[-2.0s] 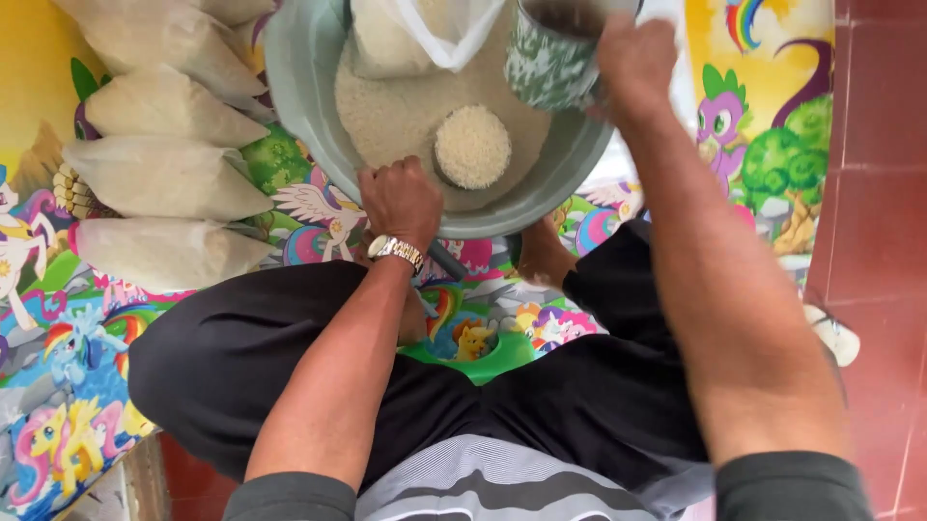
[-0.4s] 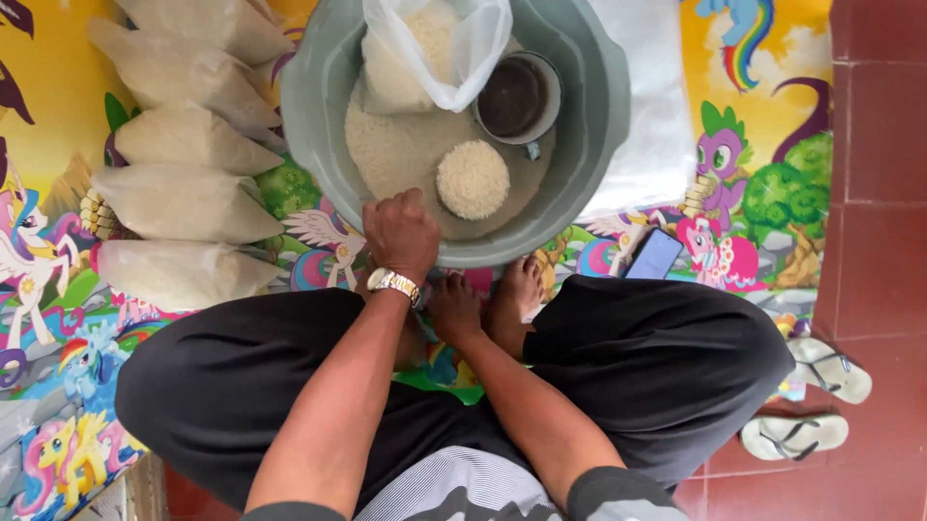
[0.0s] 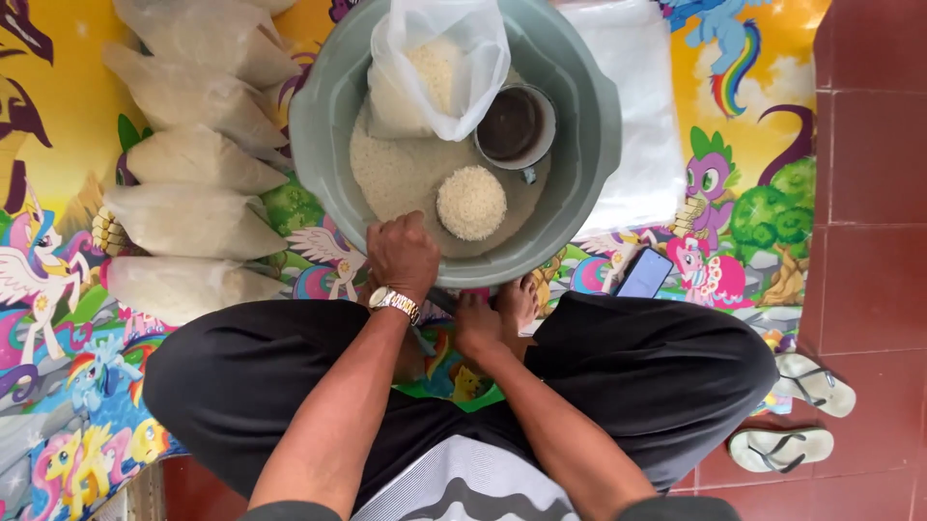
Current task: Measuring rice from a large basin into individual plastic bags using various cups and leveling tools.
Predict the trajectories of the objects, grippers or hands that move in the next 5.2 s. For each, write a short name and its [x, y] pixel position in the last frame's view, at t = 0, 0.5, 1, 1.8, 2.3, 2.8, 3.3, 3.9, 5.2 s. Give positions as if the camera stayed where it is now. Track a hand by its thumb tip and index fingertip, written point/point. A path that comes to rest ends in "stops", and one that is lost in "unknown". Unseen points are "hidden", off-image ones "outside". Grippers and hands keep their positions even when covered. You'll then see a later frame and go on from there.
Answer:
grey leveling pipe: [442, 301] [508, 332] [483, 197] [479, 191] [476, 203] [482, 211] [484, 217] [486, 221] [490, 227]
left hand: [419, 229]/[421, 219] [429, 226]/[433, 217] [405, 150]/[396, 138] [410, 157]/[395, 153] [406, 164]/[394, 166] [405, 170]/[393, 175] [403, 171]/[387, 167] [398, 170]/[397, 171] [397, 174]/[401, 188]
right hand: [466, 316]/[469, 302] [571, 324]/[555, 303] [530, 192]/[529, 169] [524, 186]/[530, 170] [521, 189]/[524, 174] [522, 194]/[521, 174] [520, 199]/[517, 180] [519, 201]/[515, 184] [522, 203]/[522, 195]

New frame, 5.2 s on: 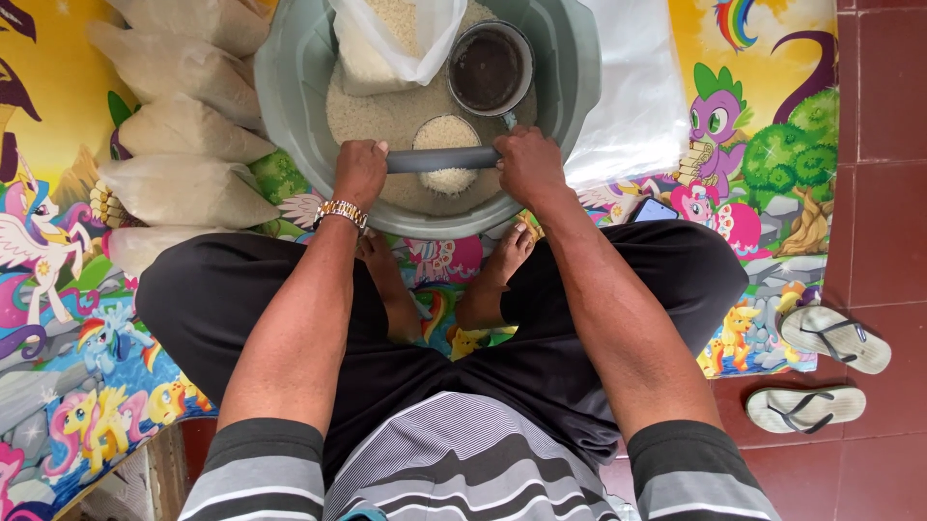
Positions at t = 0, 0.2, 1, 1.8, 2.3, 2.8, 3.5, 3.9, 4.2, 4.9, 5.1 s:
grey leveling pipe: [440, 159] [442, 161] [442, 164] [445, 171] [446, 171] [450, 178] [291, 125] [286, 185] [310, 207] [328, 223] [325, 212]
metal measuring cup: [446, 156] [446, 156] [446, 156] [446, 156] [446, 156] [446, 156] [446, 156] [446, 156] [446, 156] [424, 124] [430, 120]
left hand: [377, 143]/[384, 158] [379, 144]/[384, 160] [383, 146]/[384, 168] [390, 159]/[389, 182] [390, 162]/[387, 183] [398, 175]/[388, 184] [307, 178]/[277, 155] [326, 224]/[306, 227] [335, 240]/[324, 248] [310, 239]/[312, 248] [285, 180]/[287, 184]
right hand: [501, 162]/[501, 154] [502, 164]/[503, 156] [505, 167]/[507, 164] [512, 168]/[504, 160] [516, 169]/[504, 160] [515, 171]/[503, 162] [462, 118]/[477, 84] [466, 132]/[492, 99] [460, 133]/[488, 96] [424, 163]/[461, 106] [419, 168]/[457, 111]

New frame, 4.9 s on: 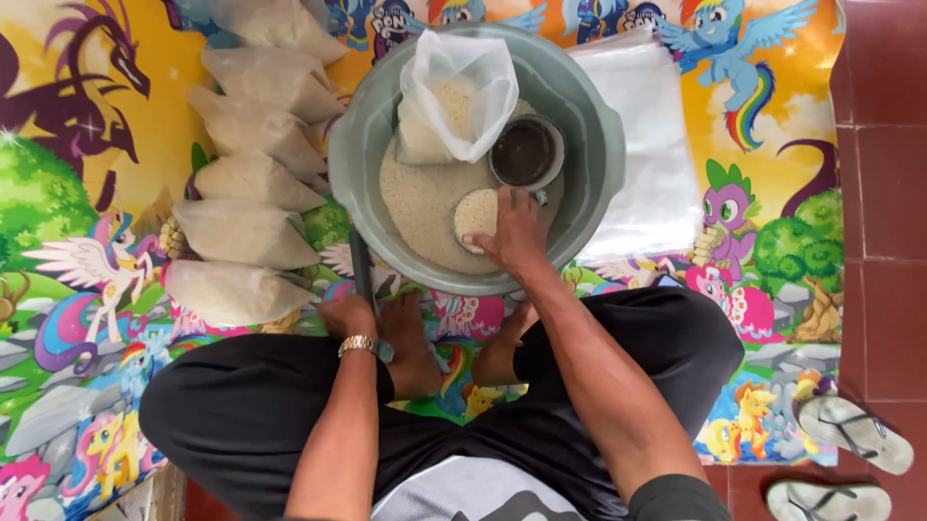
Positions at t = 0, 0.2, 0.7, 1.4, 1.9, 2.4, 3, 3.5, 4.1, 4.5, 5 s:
open plastic bag of rice: [453, 98] [453, 98] [454, 98] [448, 124] [451, 130] [447, 130] [448, 133] [451, 139] [450, 139] [450, 139] [459, 154]
left hand: [345, 295]/[345, 303] [335, 246]/[336, 250] [445, 108]/[411, 127] [419, 156]/[430, 188] [431, 165]/[433, 188] [429, 164]/[436, 188] [428, 174]/[433, 193] [435, 186]/[434, 196] [430, 183]/[431, 186] [426, 186]/[418, 180] [450, 205]/[448, 202]
right hand: [465, 239]/[504, 189] [460, 242]/[499, 192] [481, 218]/[512, 200] [447, 260]/[495, 207] [453, 251]/[493, 201] [451, 257]/[492, 205] [458, 215]/[502, 178] [525, 168]/[516, 161] [509, 175]/[508, 160] [508, 186]/[499, 183] [513, 220]/[515, 224]

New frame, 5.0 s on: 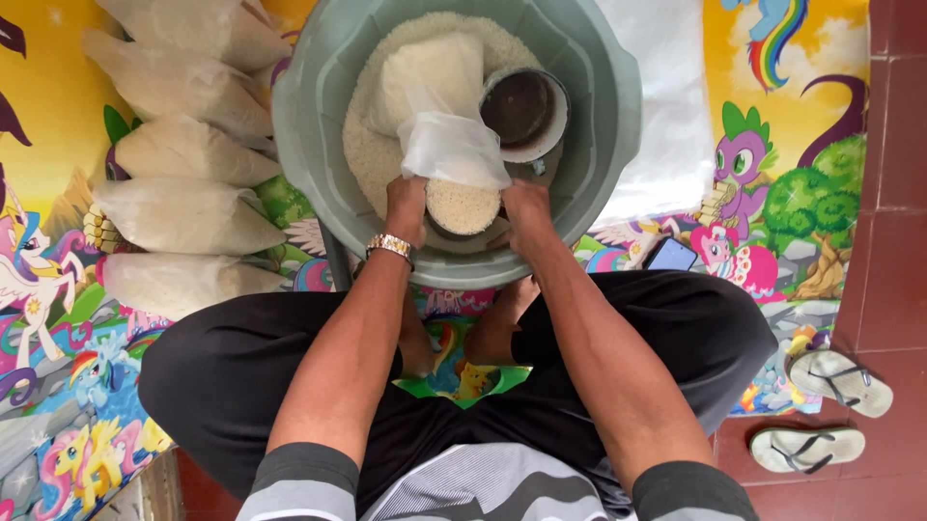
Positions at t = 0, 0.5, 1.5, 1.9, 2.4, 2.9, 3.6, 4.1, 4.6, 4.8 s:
metal measuring cup: [463, 203] [459, 200] [487, 155] [510, 163] [512, 173] [521, 148] [531, 140] [569, 120] [570, 114] [569, 109]
open plastic bag of rice: [437, 109] [435, 105] [429, 119] [447, 139] [448, 146] [460, 130] [455, 138] [464, 134] [462, 128] [458, 129]
left hand: [430, 168]/[428, 163] [434, 145]/[440, 163] [434, 160]/[465, 153] [461, 185]/[486, 171] [467, 185]/[488, 173] [476, 156]/[495, 158] [442, 158]/[465, 171] [440, 116]/[408, 97] [406, 58]/[403, 77] [450, 151]/[459, 134]
right hand: [499, 183]/[502, 187] [495, 168]/[499, 169] [504, 80]/[501, 109] [503, 91]/[504, 116] [512, 94]/[519, 118] [520, 131]/[571, 145] [538, 123]/[578, 128] [578, 91]/[588, 101] [576, 84]/[591, 75] [580, 80]/[589, 76]

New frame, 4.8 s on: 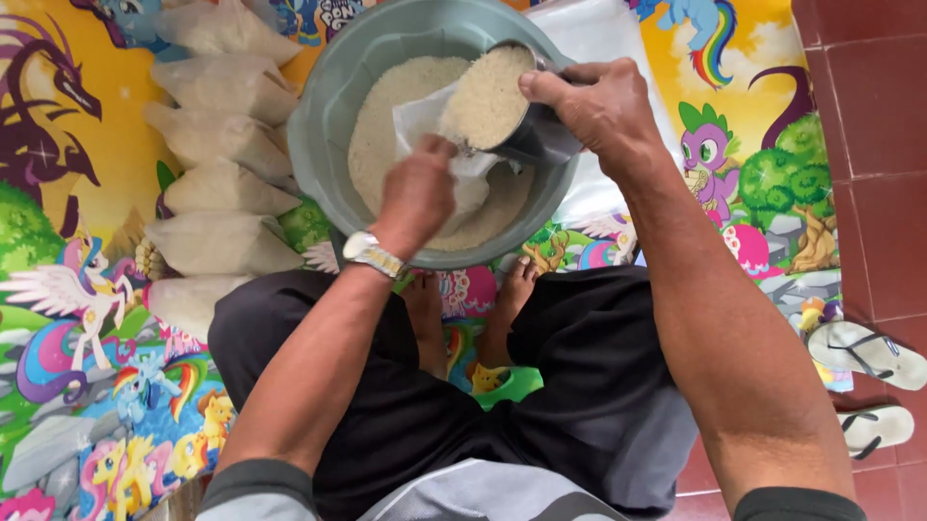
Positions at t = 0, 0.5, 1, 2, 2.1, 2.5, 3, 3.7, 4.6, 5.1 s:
metal measuring cup: [516, 104] [519, 105] [524, 95] [535, 80] [534, 78] [532, 79] [539, 87] stops
open plastic bag of rice: [442, 149] [443, 156] [444, 160] [455, 159] [455, 158] [453, 155] [455, 176] stops
left hand: [437, 170]/[444, 154] [431, 199]/[451, 199] [403, 119]/[397, 107] [409, 170]/[392, 166] [407, 171]/[398, 150] [410, 166]/[402, 138] [413, 172]/[406, 148] [340, 152]/[335, 155] [332, 201]/[319, 215] [333, 200]/[320, 209]
right hand: [531, 86]/[544, 85] [520, 86]/[540, 76] [521, 79]/[546, 55] [540, 65]/[563, 38] [539, 64]/[560, 38] [537, 66]/[563, 30] [542, 80]/[563, 38] [524, 95]/[572, 57] stops

